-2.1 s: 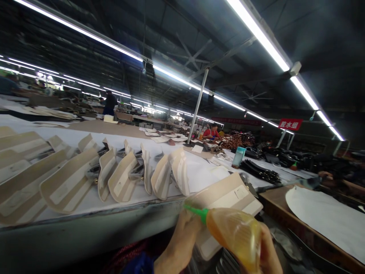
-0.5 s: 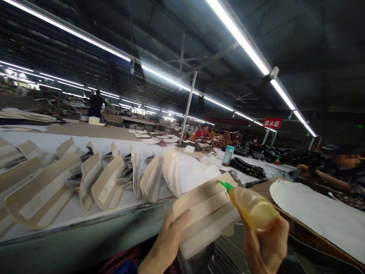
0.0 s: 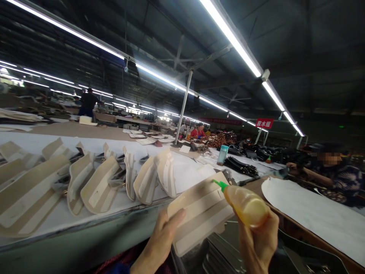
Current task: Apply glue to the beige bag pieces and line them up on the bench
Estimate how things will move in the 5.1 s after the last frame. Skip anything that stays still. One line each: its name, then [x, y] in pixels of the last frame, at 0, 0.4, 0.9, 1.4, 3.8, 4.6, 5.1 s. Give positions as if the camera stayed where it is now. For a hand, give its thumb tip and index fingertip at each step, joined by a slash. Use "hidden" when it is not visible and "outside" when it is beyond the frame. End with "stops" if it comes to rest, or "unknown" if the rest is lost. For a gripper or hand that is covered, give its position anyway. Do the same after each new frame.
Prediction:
glue bottle with green nozzle: [245, 204] [241, 208] [255, 203] [256, 203] [323, 221] outside outside
beige striped bag piece: [200, 212] [201, 214] [204, 216] [206, 216] [199, 173] [202, 171] [202, 171]
left hand: [187, 207]/[189, 199] [190, 209]/[192, 203] [188, 210]/[191, 202] [187, 211]/[190, 204] [198, 166]/[195, 165] unknown
right hand: [236, 209]/[252, 205] [239, 210]/[253, 205] [246, 205]/[263, 203] [250, 202]/[266, 202] [325, 219]/[335, 222] outside outside

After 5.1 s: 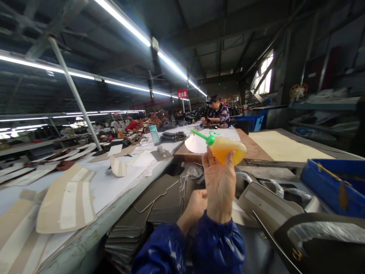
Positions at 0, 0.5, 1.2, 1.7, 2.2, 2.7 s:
glue bottle with green nozzle: [226, 149] [234, 151] [209, 149] [173, 155] [161, 162] [151, 164]
beige striped bag piece: hidden [171, 186] [152, 208] [154, 209] [148, 207] [141, 204]
left hand: [211, 186]/[213, 190] [152, 157]/[154, 148] [106, 234]/[100, 237] [142, 219]/[138, 210] unknown
right hand: [234, 149]/[224, 144] [239, 150]/[231, 143] [212, 147]/[205, 141] [174, 152]/[171, 151] [163, 157]/[159, 159] [150, 161]/[150, 159]

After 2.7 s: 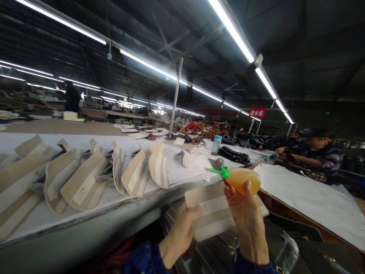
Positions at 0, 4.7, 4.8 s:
glue bottle with green nozzle: [242, 180] [241, 205] [244, 199]
beige striped bag piece: [220, 209] [203, 202] [201, 202]
left hand: [206, 208]/[205, 200] [188, 200]/[190, 186] [187, 201]/[189, 186]
right hand: [247, 179]/[238, 174] [231, 210]/[248, 203] [234, 202]/[256, 199]

